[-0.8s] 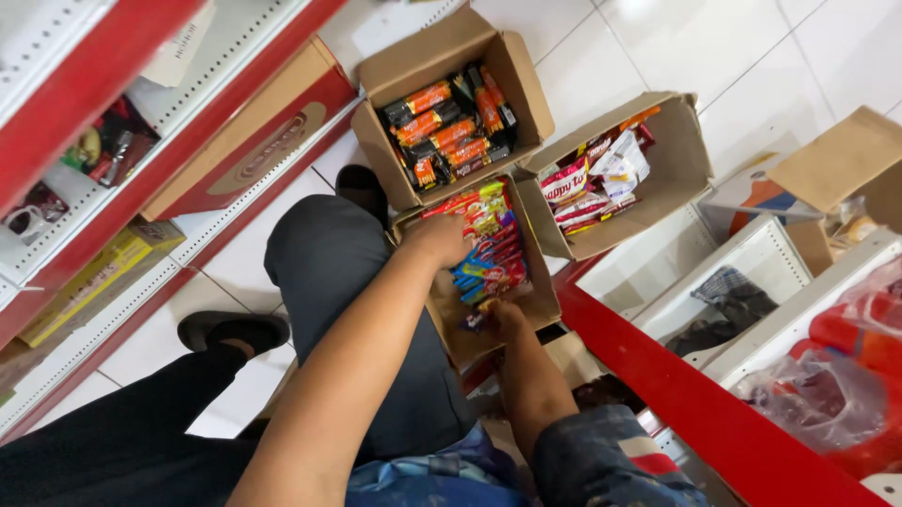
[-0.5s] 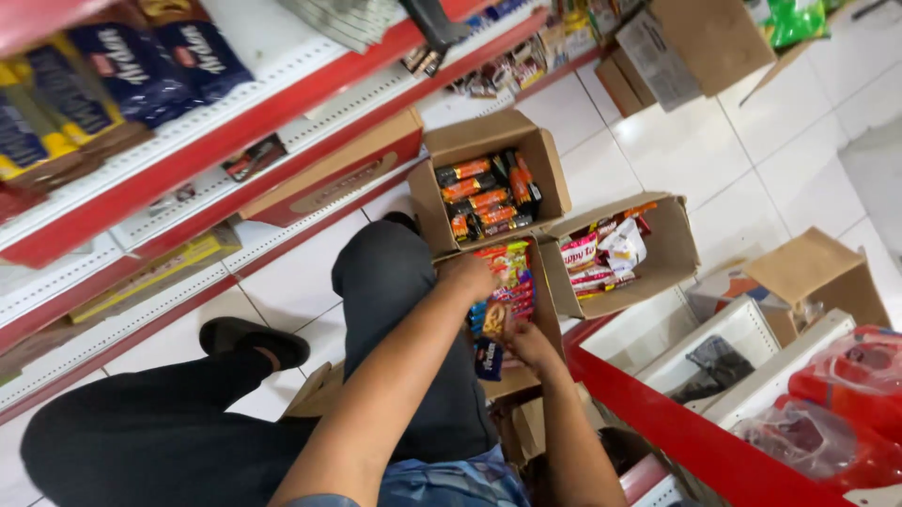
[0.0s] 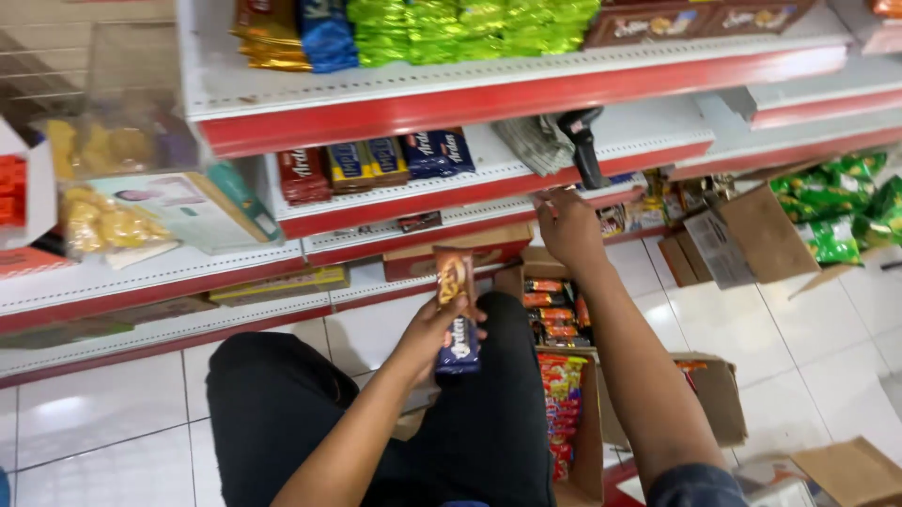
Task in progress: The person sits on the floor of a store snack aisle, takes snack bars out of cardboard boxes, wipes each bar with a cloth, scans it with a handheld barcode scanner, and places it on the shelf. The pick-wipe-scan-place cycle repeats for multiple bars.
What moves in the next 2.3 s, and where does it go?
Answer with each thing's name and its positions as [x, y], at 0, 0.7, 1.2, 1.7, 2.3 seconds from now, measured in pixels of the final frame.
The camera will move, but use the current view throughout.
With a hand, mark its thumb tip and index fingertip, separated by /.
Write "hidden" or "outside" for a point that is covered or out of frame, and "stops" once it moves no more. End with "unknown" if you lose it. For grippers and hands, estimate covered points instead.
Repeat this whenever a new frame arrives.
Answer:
blue Arden snack bar: [455, 311] [345, 372] [368, 374] [352, 363] [370, 366]
grey-green striped cloth: [534, 142] [524, 200] [330, 322] [411, 306] [514, 256]
left hand: [464, 298]/[475, 303] [320, 353]/[358, 341] [296, 327]/[359, 309] [332, 331]/[371, 321] [360, 338]/[378, 319]
right hand: [540, 208]/[543, 202] [549, 193]/[540, 203] [377, 366]/[327, 345] [444, 309]/[432, 282] [541, 244]/[534, 233]

